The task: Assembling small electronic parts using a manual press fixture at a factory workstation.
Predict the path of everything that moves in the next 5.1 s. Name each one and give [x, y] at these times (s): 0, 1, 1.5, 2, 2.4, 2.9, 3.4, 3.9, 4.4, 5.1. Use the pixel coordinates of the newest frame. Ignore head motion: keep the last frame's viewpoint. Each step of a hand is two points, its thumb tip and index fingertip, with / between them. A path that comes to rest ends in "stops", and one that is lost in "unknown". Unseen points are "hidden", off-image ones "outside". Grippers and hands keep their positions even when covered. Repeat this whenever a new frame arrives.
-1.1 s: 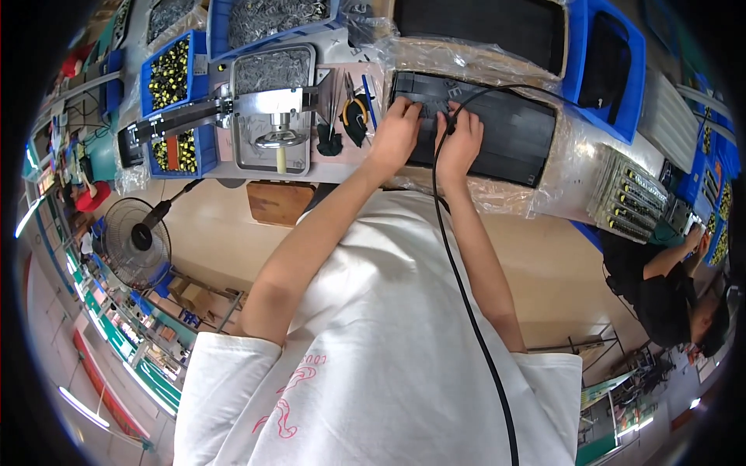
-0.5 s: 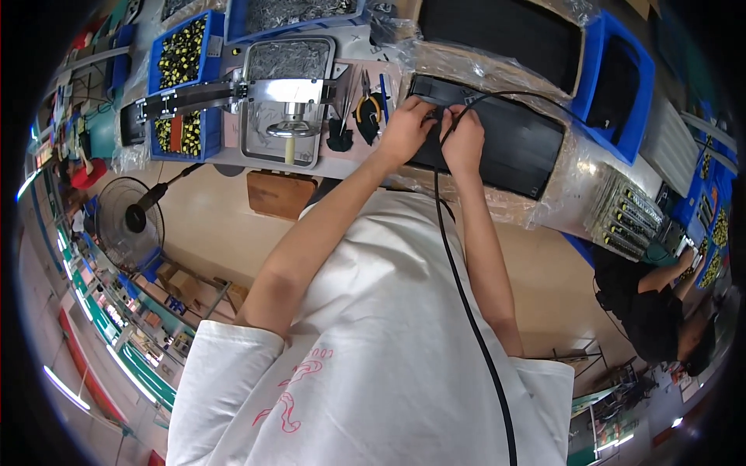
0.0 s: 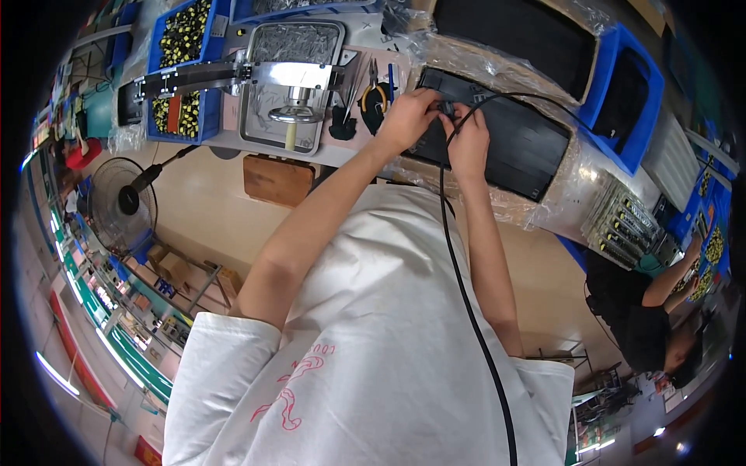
small stack of dark E-shaped metal laminations: [446, 110] [508, 153] [512, 146] stops
left hand: [435, 113]/[438, 99] [436, 110]/[440, 103] [498, 144]/[513, 133] [502, 147]/[515, 132] [504, 147]/[517, 133] [502, 147]/[516, 133] [501, 145]/[513, 134] [504, 148]/[514, 137] stops
right hand: [444, 115]/[455, 107] [498, 142]/[513, 137] [508, 144]/[523, 141] [508, 151]/[522, 141] [518, 145]/[523, 138] [513, 152]/[522, 135] [509, 151]/[518, 137] [514, 152]/[522, 137] [513, 153]/[522, 139] [511, 153]/[518, 144]

